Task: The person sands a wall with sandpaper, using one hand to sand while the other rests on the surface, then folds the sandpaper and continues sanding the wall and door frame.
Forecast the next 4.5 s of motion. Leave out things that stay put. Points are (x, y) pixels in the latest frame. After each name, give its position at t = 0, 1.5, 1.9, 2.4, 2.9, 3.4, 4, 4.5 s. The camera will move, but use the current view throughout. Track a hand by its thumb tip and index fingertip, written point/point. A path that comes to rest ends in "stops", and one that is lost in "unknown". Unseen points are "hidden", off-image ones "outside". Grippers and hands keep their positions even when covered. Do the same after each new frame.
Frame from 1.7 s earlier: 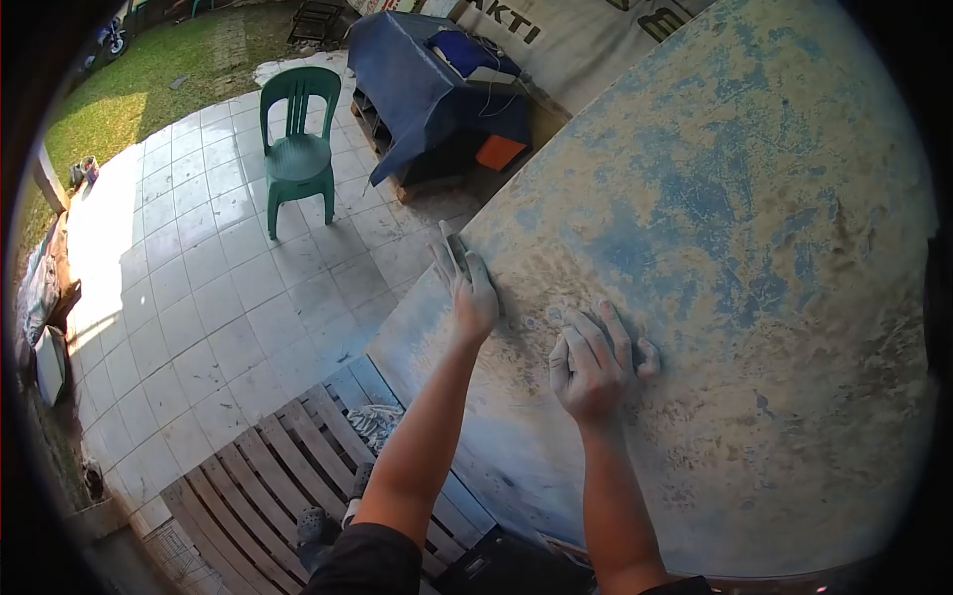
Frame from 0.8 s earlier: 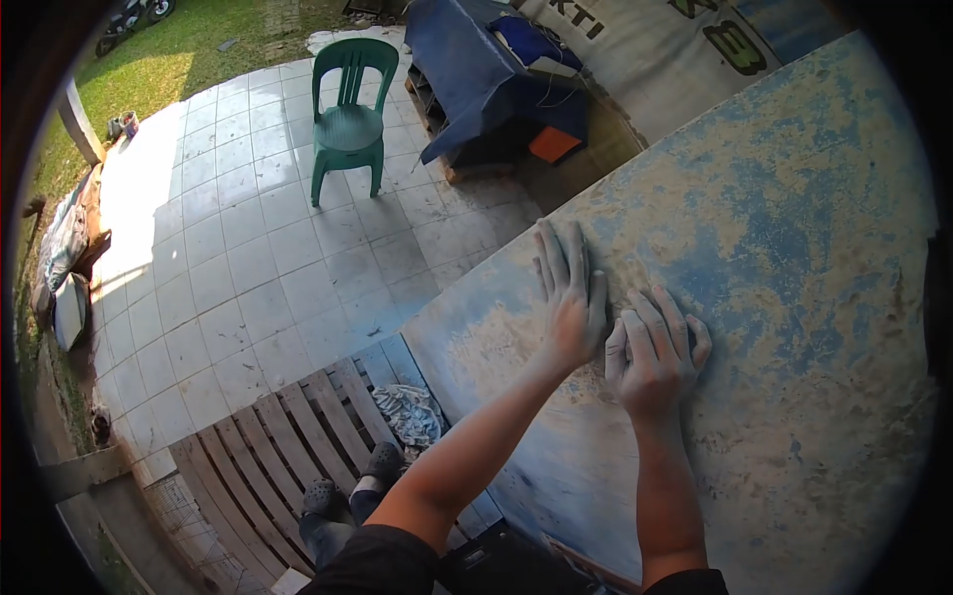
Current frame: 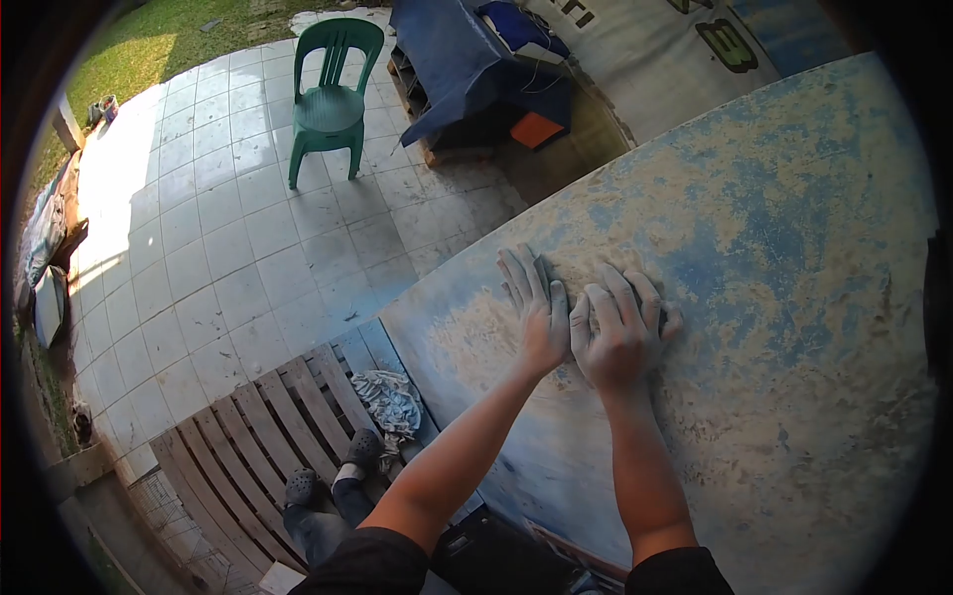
folded sheet of sandpaper: (542, 277) (557, 311) (535, 299) (478, 280) (504, 294) (508, 328) (480, 257) (519, 288)
left hand: (541, 273)/(507, 241) (541, 323)/(548, 291) (524, 326)/(534, 287) (479, 295)/(477, 262) (500, 310)/(498, 277) (502, 334)/(503, 299) (483, 280)/(480, 245) (510, 310)/(510, 274)
right hand: (589, 298)/(591, 283) (605, 321)/(610, 295) (607, 330)/(609, 303) (608, 327)/(609, 300) (603, 330)/(602, 304) (596, 330)/(596, 303) (587, 330)/(589, 307) (588, 333)/(589, 311)

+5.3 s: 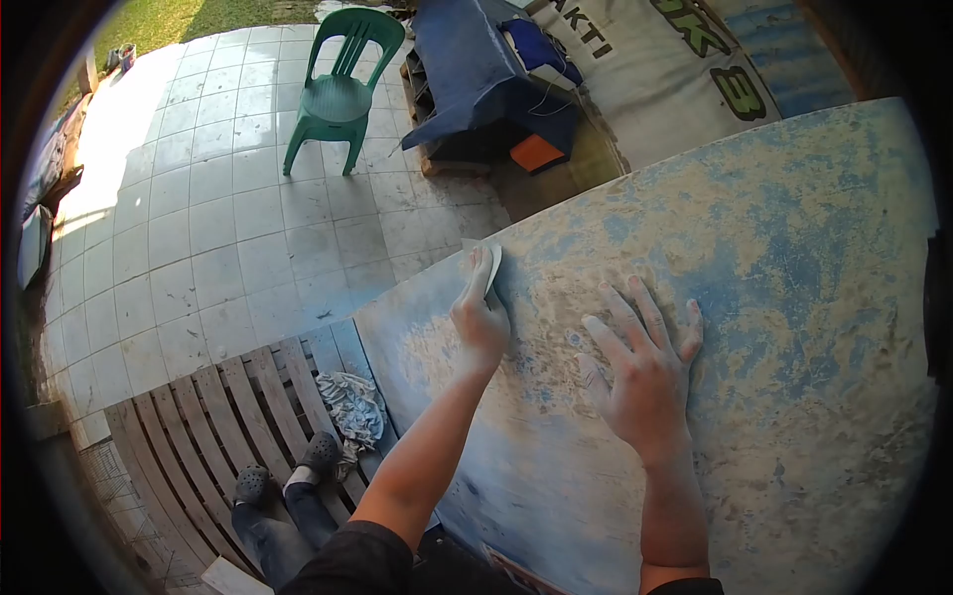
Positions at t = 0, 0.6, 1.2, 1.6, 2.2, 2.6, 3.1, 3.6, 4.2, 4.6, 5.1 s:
folded sheet of sandpaper: (490, 263) (515, 340) (492, 315) (495, 307) (574, 331) (568, 315) (558, 305) (517, 245) (529, 278) (507, 283) (501, 286)
left hand: (481, 293)/(485, 248) (498, 359)/(510, 321) (488, 321)/(492, 293) (490, 321)/(492, 283) (578, 334)/(570, 296) (568, 328)/(559, 287) (548, 323)/(558, 278) (545, 272)/(521, 232) (524, 285)/(516, 252) (504, 288)/(498, 257) (501, 293)/(491, 262)
right hand: (591, 360)/(593, 330) (580, 358)/(583, 329) (572, 369)/(573, 341) (570, 375)/(572, 345) (649, 379)/(640, 345) (677, 339)/(667, 312) (668, 331)/(666, 304) (668, 328)/(668, 314) (665, 328)/(662, 310) stops

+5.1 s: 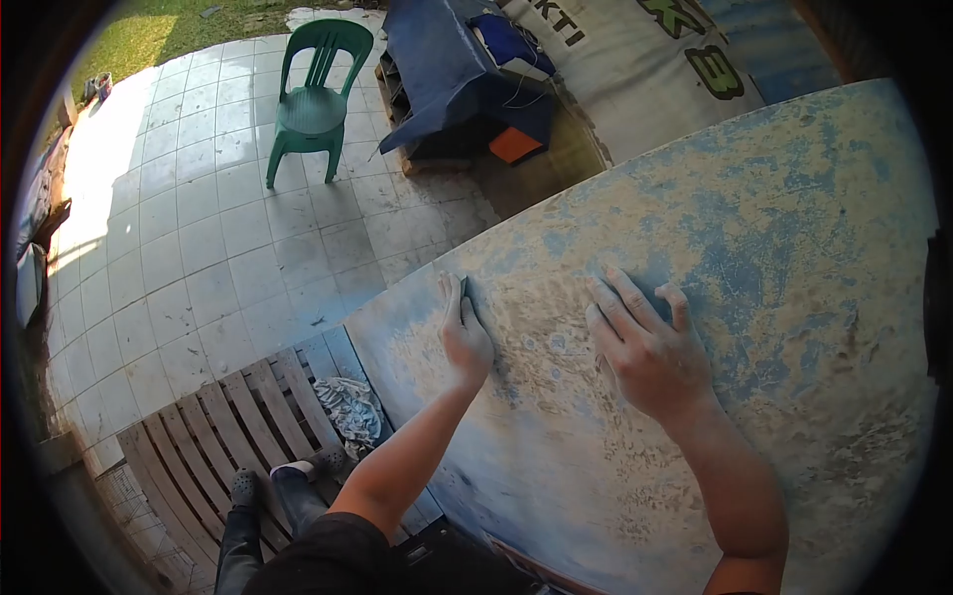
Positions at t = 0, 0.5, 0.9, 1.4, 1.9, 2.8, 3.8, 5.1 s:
folded sheet of sandpaper: (465, 296) (530, 283) (532, 282) (523, 255) (493, 273) (463, 271) (478, 296) (524, 256)
left hand: (465, 302)/(454, 274) (524, 312)/(526, 274) (521, 303)/(522, 268) (515, 277)/(511, 243) (498, 296)/(495, 263) (473, 297)/(471, 260) (478, 305)/(469, 273) (513, 290)/(518, 247)

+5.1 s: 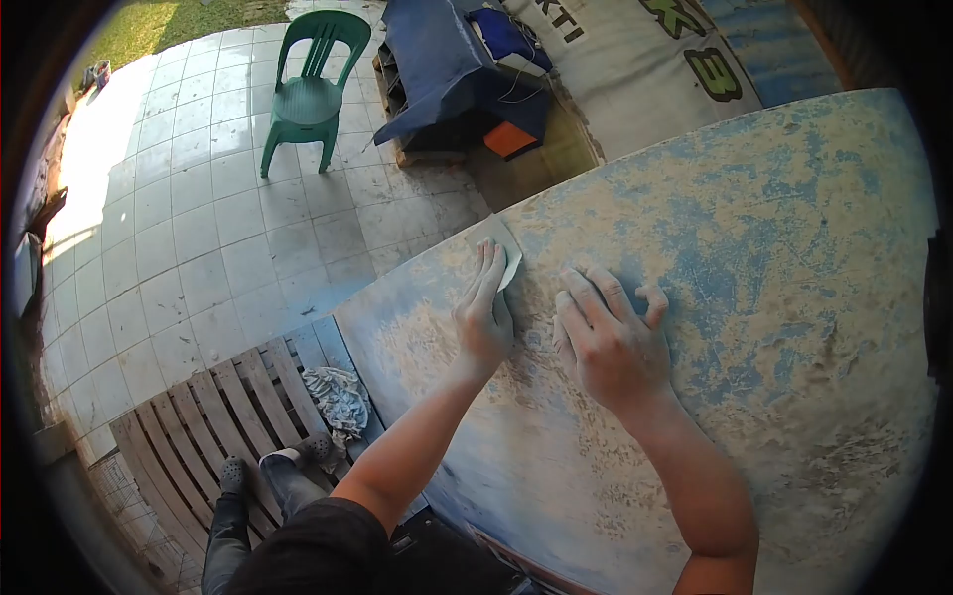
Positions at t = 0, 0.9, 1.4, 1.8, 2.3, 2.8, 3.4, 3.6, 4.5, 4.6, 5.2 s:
folded sheet of sandpaper: (503, 254) (492, 292) (495, 259) (499, 266) (524, 206) (529, 271) (528, 237) (529, 273) (526, 268) (521, 281) (524, 219)
left hand: (492, 287)/(497, 245) (476, 323)/(488, 283) (482, 296)/(488, 249) (488, 302)/(497, 258) (520, 254)/(530, 206) (514, 311)/(526, 268) (520, 279)/(529, 234) (519, 313)/(532, 272) (523, 298)/(526, 256) (511, 314)/(526, 273) (527, 272)/(533, 222)

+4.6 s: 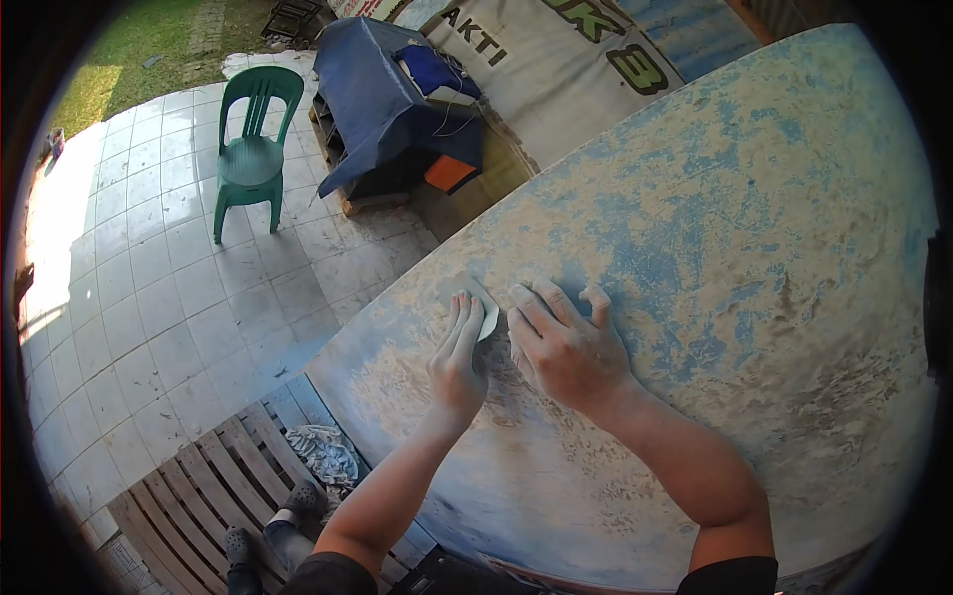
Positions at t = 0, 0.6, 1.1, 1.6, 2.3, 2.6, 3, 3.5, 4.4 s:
folded sheet of sandpaper: (474, 306) (465, 246) (475, 289) (446, 330) (441, 346) (427, 333) (403, 322) (389, 331) (398, 302)
left hand: (471, 339)/(476, 298) (477, 297)/(474, 248) (472, 327)/(477, 283) (452, 361)/(449, 320) (447, 380)/(437, 338) (434, 329)/(407, 298) (405, 318)/(386, 293) (401, 336)/(387, 311) (421, 340)/(403, 312)
right hand: (518, 337)/(516, 316) (518, 338)/(519, 317) (517, 337)/(516, 316) (521, 339)/(518, 316) (520, 332)/(513, 311) (517, 332)/(512, 314) (512, 342)/(506, 321) (510, 348)/(505, 331) (506, 347)/(504, 333)

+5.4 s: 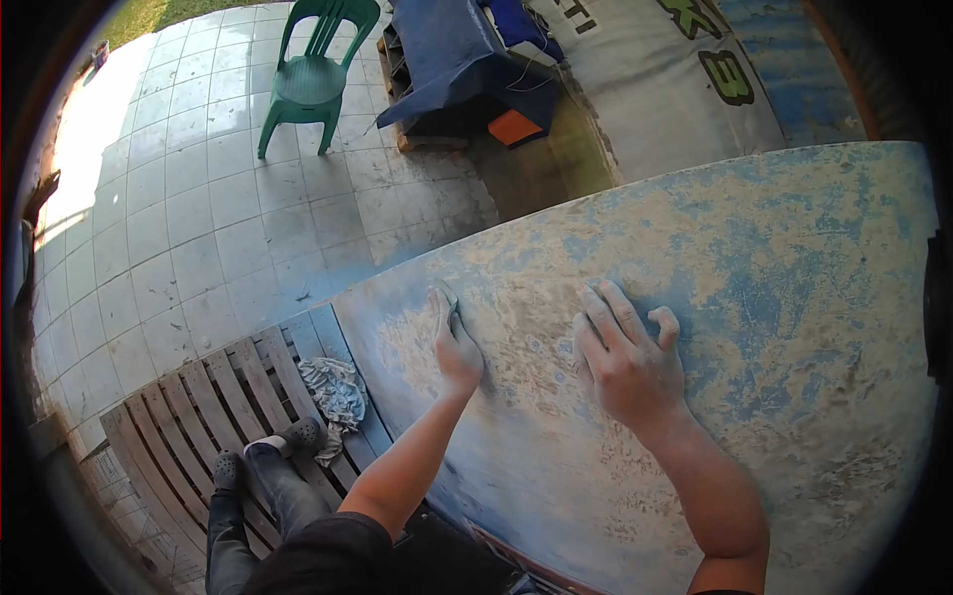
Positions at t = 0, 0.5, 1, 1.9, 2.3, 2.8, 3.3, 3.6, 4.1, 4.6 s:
folded sheet of sandpaper: (451, 309) (456, 294) (462, 314) (462, 320) (460, 316) (445, 283) (473, 319) (452, 295) (462, 302) (444, 278)
left hand: (457, 316)/(440, 289) (455, 299)/(442, 267) (459, 326)/(458, 298) (450, 335)/(454, 294) (451, 338)/(455, 295) (443, 302)/(442, 269) (464, 347)/(469, 304) (445, 314)/(444, 276) (464, 314)/(449, 282) (450, 293)/(438, 263)

